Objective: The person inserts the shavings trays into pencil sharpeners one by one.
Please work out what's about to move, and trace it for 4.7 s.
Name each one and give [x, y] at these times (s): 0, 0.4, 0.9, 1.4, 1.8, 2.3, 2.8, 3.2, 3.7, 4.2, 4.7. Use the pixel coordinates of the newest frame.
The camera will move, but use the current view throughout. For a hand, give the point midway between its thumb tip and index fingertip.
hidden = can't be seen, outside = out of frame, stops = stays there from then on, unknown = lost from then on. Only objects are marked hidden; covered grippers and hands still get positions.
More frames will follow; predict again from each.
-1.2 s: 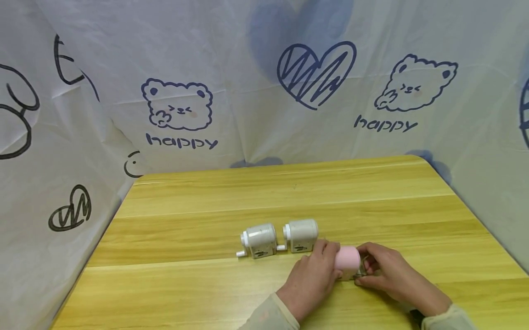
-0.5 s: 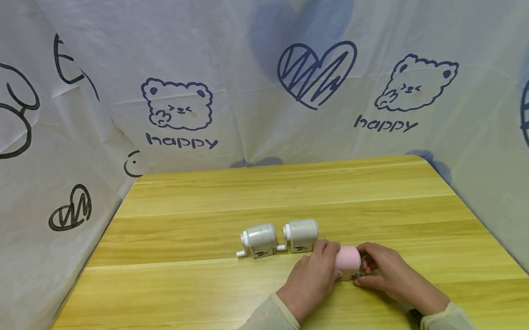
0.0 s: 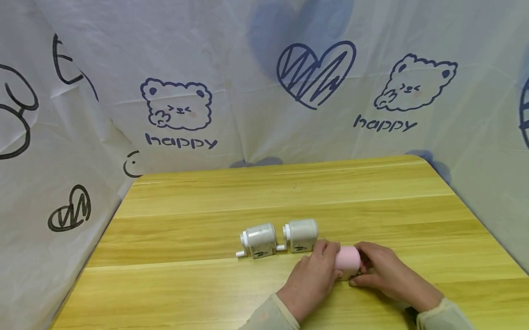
pink pencil sharpener: [346, 261] [346, 261] [346, 261] [346, 261] [345, 262] [344, 261] [345, 261] [346, 260] [351, 247] [352, 235] [352, 235]
clear shavings tray: [355, 273] [351, 274] [349, 274] [349, 274] [348, 274] [348, 274] [348, 274] [348, 273] [352, 258] [351, 246] [352, 246]
left hand: [334, 254] [334, 254] [334, 254] [334, 255] [335, 255] [334, 255] [334, 254] [334, 253] [339, 238] [340, 227] [340, 227]
right hand: [343, 262] [340, 262] [338, 262] [337, 262] [336, 261] [336, 262] [336, 261] [337, 261] [347, 258] [350, 252] [350, 252]

